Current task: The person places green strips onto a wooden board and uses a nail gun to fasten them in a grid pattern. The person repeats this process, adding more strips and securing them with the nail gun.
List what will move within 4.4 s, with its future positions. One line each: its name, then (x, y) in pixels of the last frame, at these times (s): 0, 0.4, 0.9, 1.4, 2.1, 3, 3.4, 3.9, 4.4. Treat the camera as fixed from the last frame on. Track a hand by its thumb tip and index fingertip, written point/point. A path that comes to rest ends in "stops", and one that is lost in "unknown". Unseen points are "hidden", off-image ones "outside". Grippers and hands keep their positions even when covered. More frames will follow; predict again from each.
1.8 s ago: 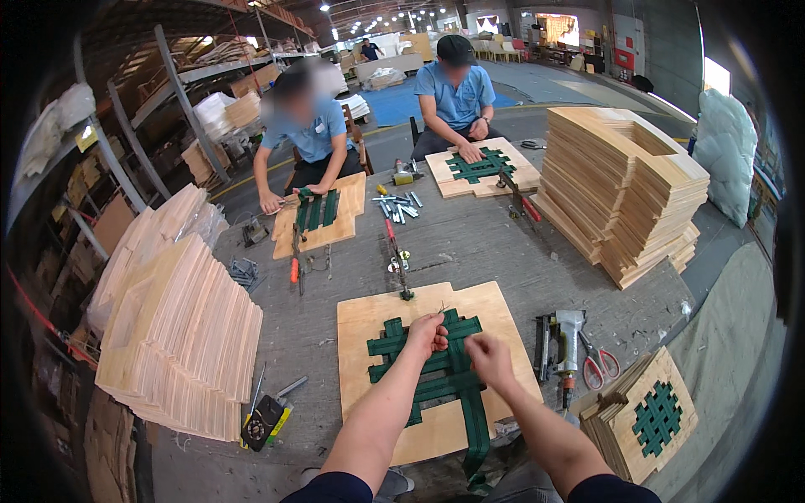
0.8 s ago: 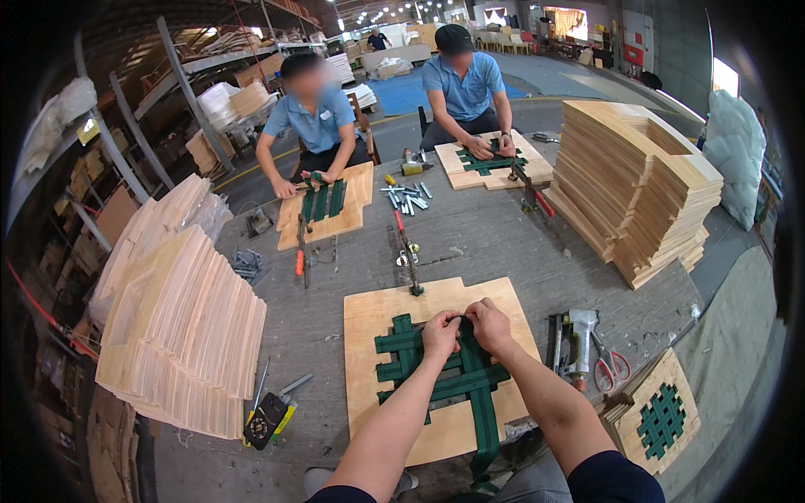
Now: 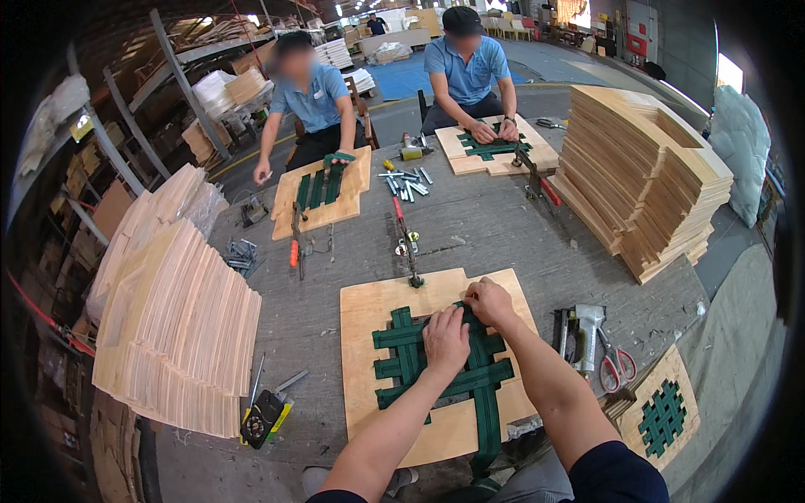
silver pneumatic nail gun: (584, 334) (584, 334) (584, 334) (584, 334) (586, 324) (485, 310) (477, 310) (472, 314) (479, 312)
right hand: (465, 298)/(466, 295) (465, 296)/(467, 294) (464, 297)/(466, 292) (603, 312)/(605, 316) (574, 310)/(582, 307) (464, 294)/(471, 293) (460, 298)/(468, 295) (454, 302)/(461, 300) (461, 302)/(468, 297)

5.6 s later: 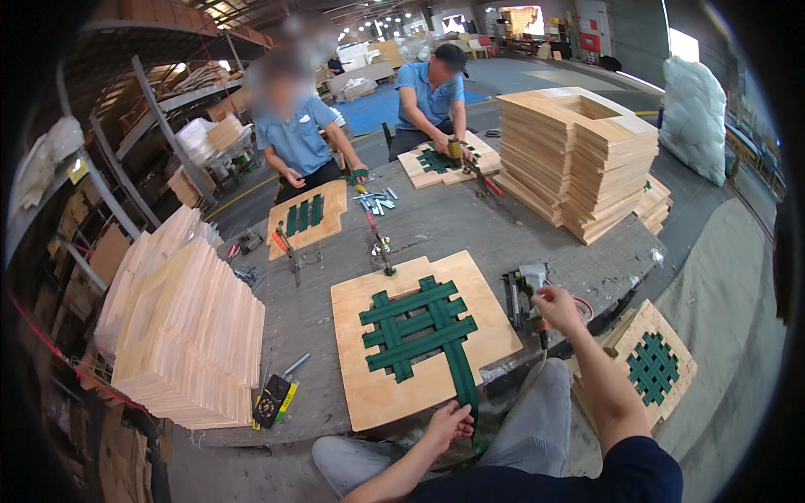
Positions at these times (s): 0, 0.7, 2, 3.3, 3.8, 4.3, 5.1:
left hand: (468, 406)/(467, 404) (461, 431)/(457, 426) (459, 392)/(470, 360) (464, 396)/(475, 365) (465, 395)/(476, 365) (465, 396)/(473, 367) (351, 241)/(329, 217)
right hand: (528, 300)/(534, 298) (457, 365)/(450, 373) (474, 393)/(478, 403) stops

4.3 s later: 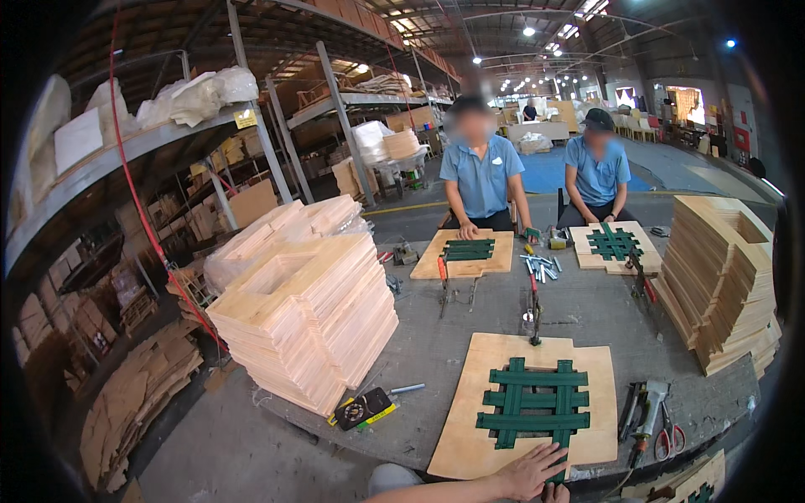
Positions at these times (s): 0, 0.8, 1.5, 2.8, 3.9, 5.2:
left hand: (543, 484)/(567, 460) (526, 299)/(511, 267) (561, 480)/(569, 457) (567, 477)/(570, 458) (533, 482)/(559, 462) (534, 483)/(564, 473)
right hand: (547, 480)/(543, 489) (551, 479)/(546, 490) (550, 483)/(547, 488) (550, 480)/(551, 479) (538, 491)/outside outside

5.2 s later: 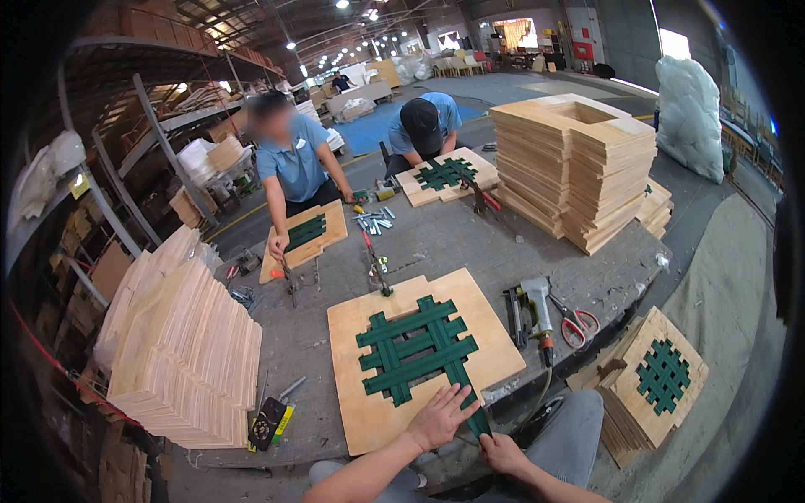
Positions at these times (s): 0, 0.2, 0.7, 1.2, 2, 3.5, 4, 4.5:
silver pneumatic nail gun: (533, 309) (533, 309) (533, 309) (533, 309) (533, 309) (496, 390) (489, 392) (479, 396)
long green webbing strip: (460, 382) (461, 383) (463, 383) (462, 380) (468, 378) (478, 388) stops
left hand: (459, 420)/(480, 400) (459, 419)/(481, 401) (469, 431)/(472, 425) (477, 413)/(489, 419) (481, 406)/(486, 422) (495, 416)/(503, 426) (492, 412)/(497, 417) (493, 413)/(495, 410)
right hand: (479, 436)/(481, 450) (476, 436)/(481, 447) (472, 425)/(482, 430) (474, 432)/(479, 439) (477, 447)/(473, 443) (481, 382)/(490, 381) (472, 391)/(484, 392) (465, 394)/(474, 394)

